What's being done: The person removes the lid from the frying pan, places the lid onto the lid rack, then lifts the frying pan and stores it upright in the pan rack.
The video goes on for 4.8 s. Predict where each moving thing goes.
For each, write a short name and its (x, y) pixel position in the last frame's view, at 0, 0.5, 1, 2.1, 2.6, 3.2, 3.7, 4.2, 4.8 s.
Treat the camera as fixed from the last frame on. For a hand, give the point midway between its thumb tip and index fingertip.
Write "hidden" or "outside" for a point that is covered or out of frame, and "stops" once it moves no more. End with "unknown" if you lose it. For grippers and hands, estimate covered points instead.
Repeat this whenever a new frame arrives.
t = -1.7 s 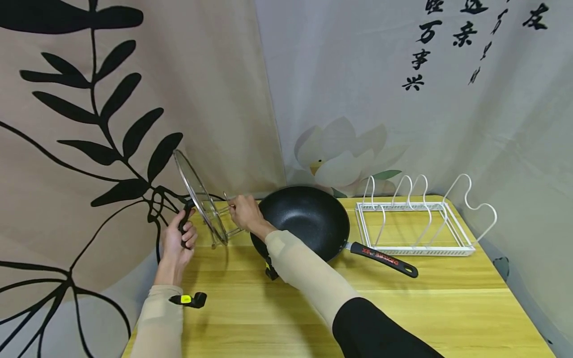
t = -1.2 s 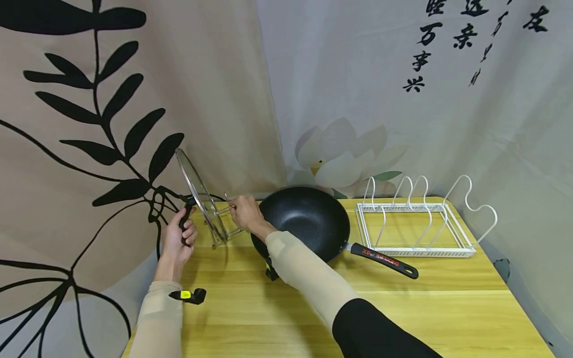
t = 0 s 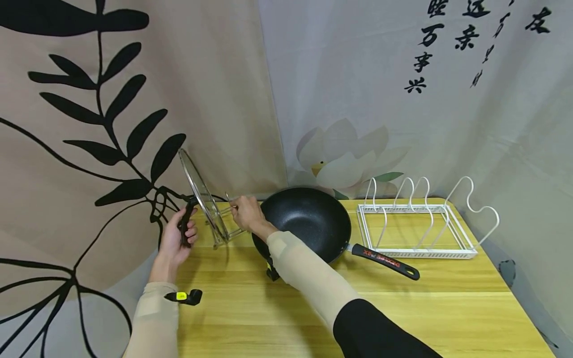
left hand: (186, 209) (186, 211) (186, 212) (182, 213) (180, 214) (173, 213) stops
right hand: (225, 205) (225, 206) (225, 205) (224, 206) (223, 208) (224, 208) (226, 210) (229, 214) (239, 220)

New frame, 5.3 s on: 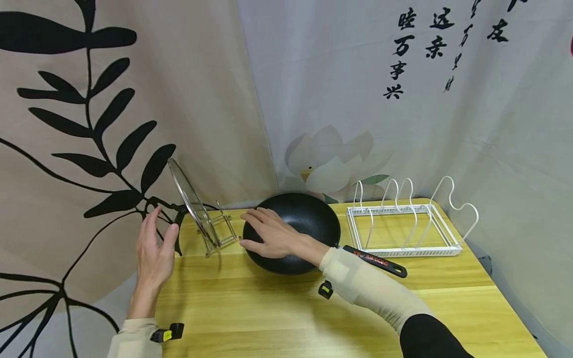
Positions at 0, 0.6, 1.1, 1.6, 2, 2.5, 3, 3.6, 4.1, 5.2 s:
left hand: (163, 215) (169, 210) (183, 208) (205, 210) (226, 216) (241, 223) (252, 230) (262, 238) (266, 242) (264, 246)
right hand: (236, 229) (248, 229) (258, 231) unknown

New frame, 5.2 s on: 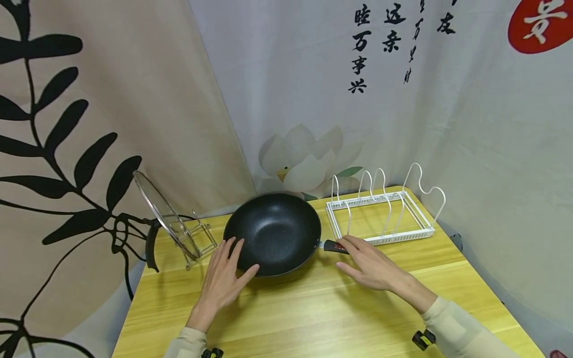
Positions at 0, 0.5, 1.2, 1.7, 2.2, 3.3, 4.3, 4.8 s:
left hand: (245, 252) (243, 254) (242, 258) (238, 259) (236, 259) (233, 256) (233, 251) (232, 250)
right hand: (332, 251) (337, 248) (337, 250) (339, 254) (339, 258) (339, 269) (338, 279) (337, 283)

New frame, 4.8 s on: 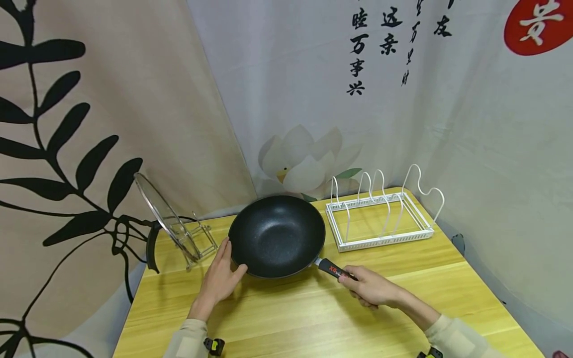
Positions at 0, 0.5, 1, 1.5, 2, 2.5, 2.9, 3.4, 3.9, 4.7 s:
left hand: (231, 251) (232, 249) (232, 248) (232, 246) (233, 244) (235, 243) (239, 250) (242, 258) stops
right hand: (335, 284) (333, 286) (331, 289) (329, 292) (327, 295) (324, 298) (322, 300) (320, 301) (317, 306) (310, 314)

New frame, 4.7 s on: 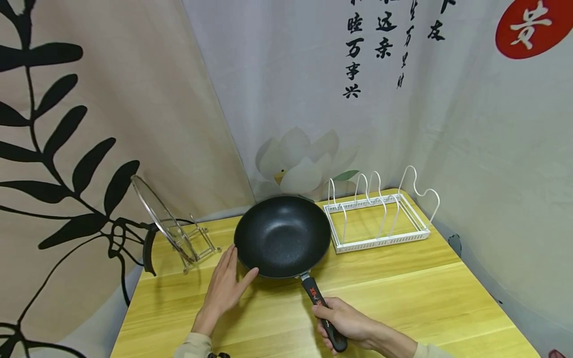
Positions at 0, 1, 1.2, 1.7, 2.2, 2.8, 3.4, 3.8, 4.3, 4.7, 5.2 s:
right hand: (308, 315) (298, 317) (297, 317) (294, 318) (291, 318) (286, 316) (284, 316) (286, 307) (291, 290) (289, 284) (287, 281)

